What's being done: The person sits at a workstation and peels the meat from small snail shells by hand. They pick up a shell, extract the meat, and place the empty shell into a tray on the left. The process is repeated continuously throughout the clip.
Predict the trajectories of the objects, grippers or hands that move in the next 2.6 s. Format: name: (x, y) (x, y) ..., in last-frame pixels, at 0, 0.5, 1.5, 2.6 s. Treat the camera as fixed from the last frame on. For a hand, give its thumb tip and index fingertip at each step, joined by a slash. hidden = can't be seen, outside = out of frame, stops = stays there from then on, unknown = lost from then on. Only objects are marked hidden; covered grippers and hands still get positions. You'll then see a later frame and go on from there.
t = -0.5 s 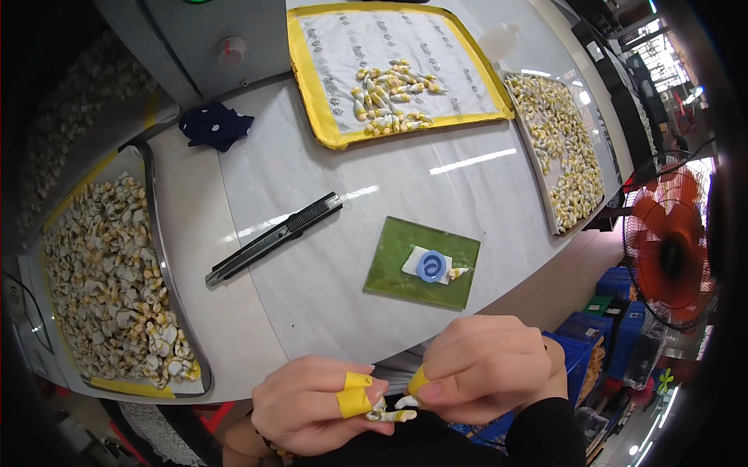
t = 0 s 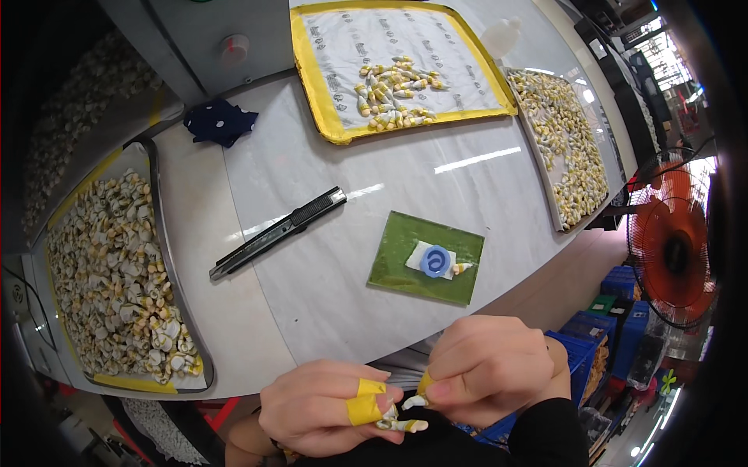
white and yellow shell-like body: (396, 423) (403, 425) (383, 402) (391, 395)
left hand: (403, 428)/(394, 398) (404, 429)/(396, 404) (381, 416)/(377, 372) (380, 406)/(391, 371)
right hand: (419, 395)/(430, 392) (410, 403)/(428, 405) (419, 397)/(419, 388) (420, 413)/(406, 403)

